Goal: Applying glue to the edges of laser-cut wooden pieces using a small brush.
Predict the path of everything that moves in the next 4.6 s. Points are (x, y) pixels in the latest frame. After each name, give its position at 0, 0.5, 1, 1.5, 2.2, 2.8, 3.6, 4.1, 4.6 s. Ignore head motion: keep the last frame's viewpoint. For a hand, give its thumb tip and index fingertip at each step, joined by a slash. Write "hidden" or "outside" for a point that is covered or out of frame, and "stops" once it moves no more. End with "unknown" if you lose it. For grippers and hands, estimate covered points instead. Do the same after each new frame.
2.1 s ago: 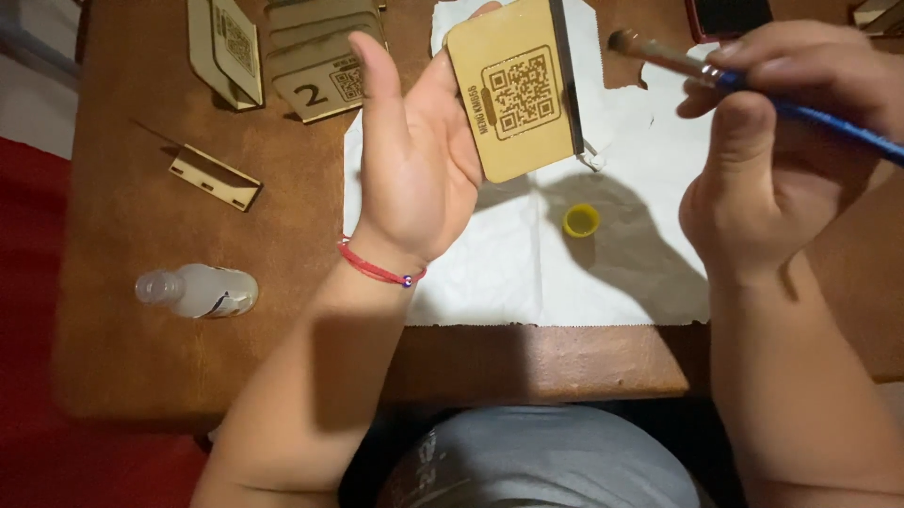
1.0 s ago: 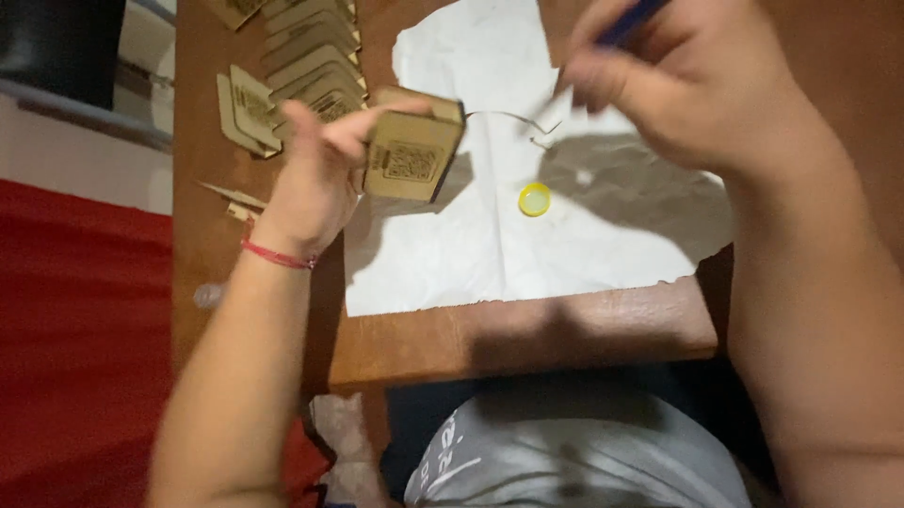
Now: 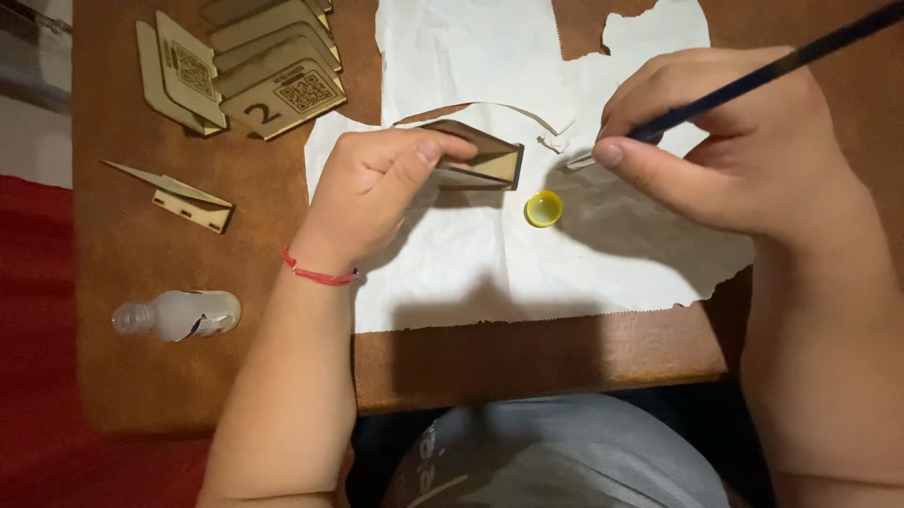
wooden QR code stand: (469, 155) (445, 166) (435, 131) (441, 134) (439, 130) (445, 137) (435, 131) (466, 163) (465, 174)
blue-handled paintbrush: (742, 86) (724, 127) (601, 127) (583, 131) (595, 111) (606, 98) (666, 60) (745, 106) (721, 201)
left hand: (433, 143)/(469, 155) (388, 161)/(441, 168) (369, 111)/(433, 114) (382, 113)/(441, 116) (372, 111)/(438, 111) (383, 115)/(447, 119) (363, 117)/(396, 169) (343, 95)/(494, 108) (339, 102)/(493, 112)
right hand: (595, 137)/(612, 146) (581, 181)/(599, 189) (551, 195)/(551, 194) (542, 198)/(544, 193) (547, 183)/(554, 171) (555, 151)/(574, 149) (638, 62)/(653, 87) (682, 120)/(682, 85) (618, 189)/(615, 175)

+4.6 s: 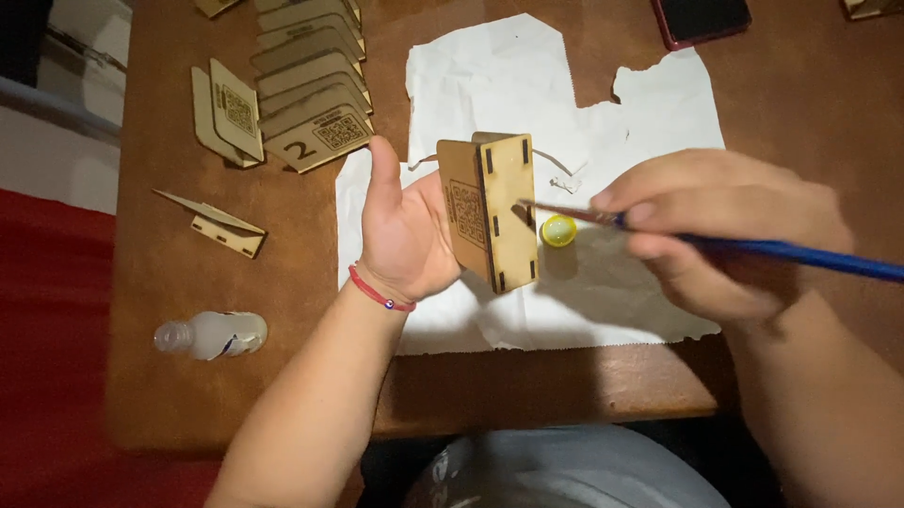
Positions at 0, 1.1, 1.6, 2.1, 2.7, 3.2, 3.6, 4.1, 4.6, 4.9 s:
wooden QR code stand: (489, 210) (498, 224) (497, 230) (504, 235) (501, 241) (501, 239) (491, 222) (448, 176) (449, 182) (451, 187)
blue-handled paintbrush: (727, 244) (723, 241) (763, 231) (753, 223) (759, 199) (768, 174) (731, 279) (650, 157) (600, 158) (612, 156)
left hand: (378, 144)/(516, 156) (390, 154)/(521, 168) (386, 154)/(526, 177) (388, 159)/(536, 185) (391, 159)/(534, 194) (388, 159)/(534, 195) (371, 157)/(517, 165) (318, 144)/(468, 129) (313, 145)/(451, 96) (313, 146)/(465, 116)
right hand: (633, 231)/(630, 217) (599, 255)/(602, 241) (645, 227)/(649, 214) (655, 221)/(655, 208) (634, 183)/(639, 180) (658, 168)/(662, 169) (590, 289)/(593, 274) (591, 195)/(601, 194) (559, 205)/(572, 203) (573, 188)/(585, 188)

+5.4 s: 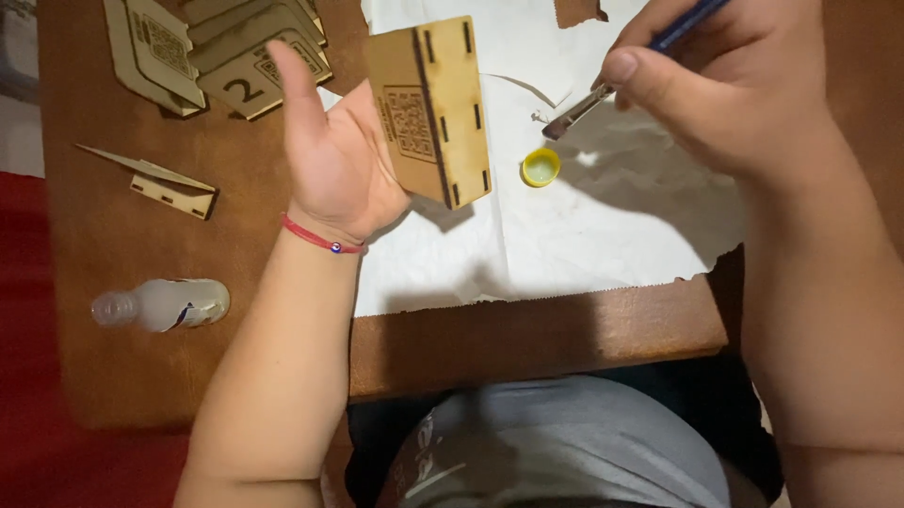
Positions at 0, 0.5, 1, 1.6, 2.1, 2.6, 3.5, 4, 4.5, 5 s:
wooden QR code stand: (429, 113) (452, 122) (439, 126) (448, 142) (469, 161) (460, 152) (454, 159) (458, 161) (445, 157) (460, 171)
blue-handled paintbrush: (661, 42) (712, 123) (689, 180) (686, 188) (698, 198) (700, 250) (709, 174) (749, 74) (726, 202) (746, 167)
left hand: (276, 54)/(449, 30) (312, 57)/(476, 57) (293, 66)/(459, 57) (300, 83)/(462, 79) (319, 82)/(491, 90) (312, 82)/(484, 87) (307, 85)/(473, 88) (312, 88)/(482, 101) (303, 92)/(464, 99) (313, 90)/(485, 103)
right hand: (604, 52)/(619, 69) (627, 135)/(629, 118) (591, 179)/(588, 164) (573, 189)/(567, 171) (583, 214)/(575, 222) (595, 265)/(557, 244) (572, 211)/(589, 224) (645, 65)/(647, 54) (603, 256)/(584, 257) (626, 158)/(592, 136)

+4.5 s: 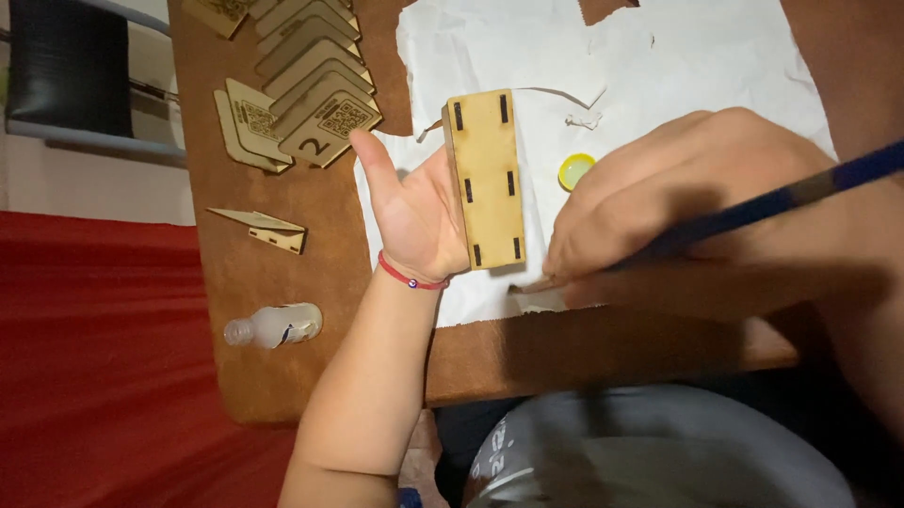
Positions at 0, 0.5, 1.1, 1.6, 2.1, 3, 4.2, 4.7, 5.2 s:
wooden QR code stand: (484, 179) (500, 191) (512, 201) (512, 203) (512, 200) (490, 165) (472, 124) (465, 117) (452, 113)
blue-handled paintbrush: (720, 222) (762, 174) (754, 104) (767, 49) (774, 160) (733, 295) (701, 26) (688, 75) (660, 153)
left hand: (356, 144)/(494, 123) (363, 142)/(515, 123) (373, 140)/(534, 136) (376, 138)/(538, 143) (376, 137)/(535, 137) (358, 141)/(497, 108) (337, 131)/(477, 70) (332, 136)/(472, 68) (318, 132)/(464, 58)
right hand: (583, 289)/(582, 285) (618, 181)/(590, 158) (590, 169)/(607, 168) (607, 86)/(608, 91) (607, 153)/(601, 153) (559, 318)/(552, 306) (614, 67)/(636, 75) (584, 115)/(606, 102) (544, 177)/(546, 172)

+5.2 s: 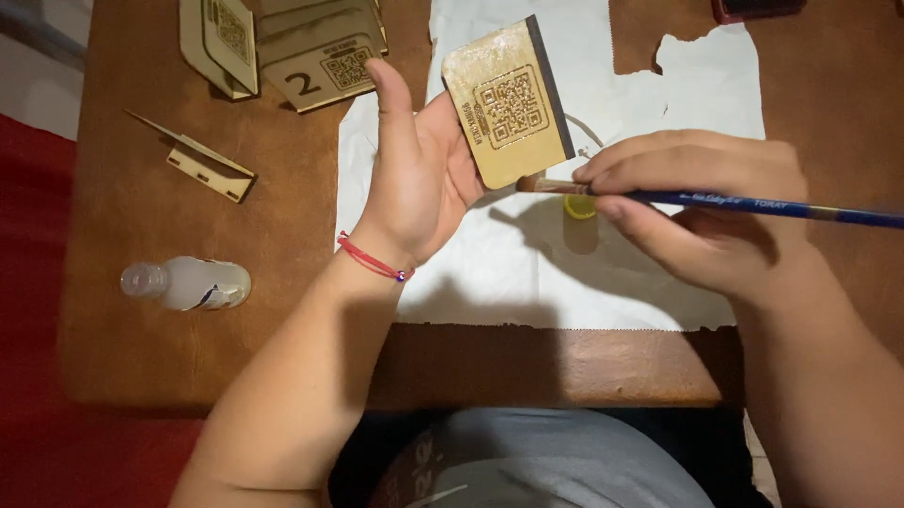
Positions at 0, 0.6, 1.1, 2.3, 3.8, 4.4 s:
blue-handled paintbrush: (720, 202) (716, 191) (716, 187) (710, 202) (723, 224) (723, 234)
left hand: (371, 67)/(524, 55) (369, 77)/(512, 49) (368, 83)/(508, 47) (385, 86)/(535, 72) (358, 74)/(530, 64) (353, 71)/(522, 53)
right hand: (595, 194)/(598, 190) (588, 176)/(586, 179) (600, 183)/(604, 180) (604, 179)/(592, 185) (594, 180)/(602, 190) (583, 208)/(598, 225)

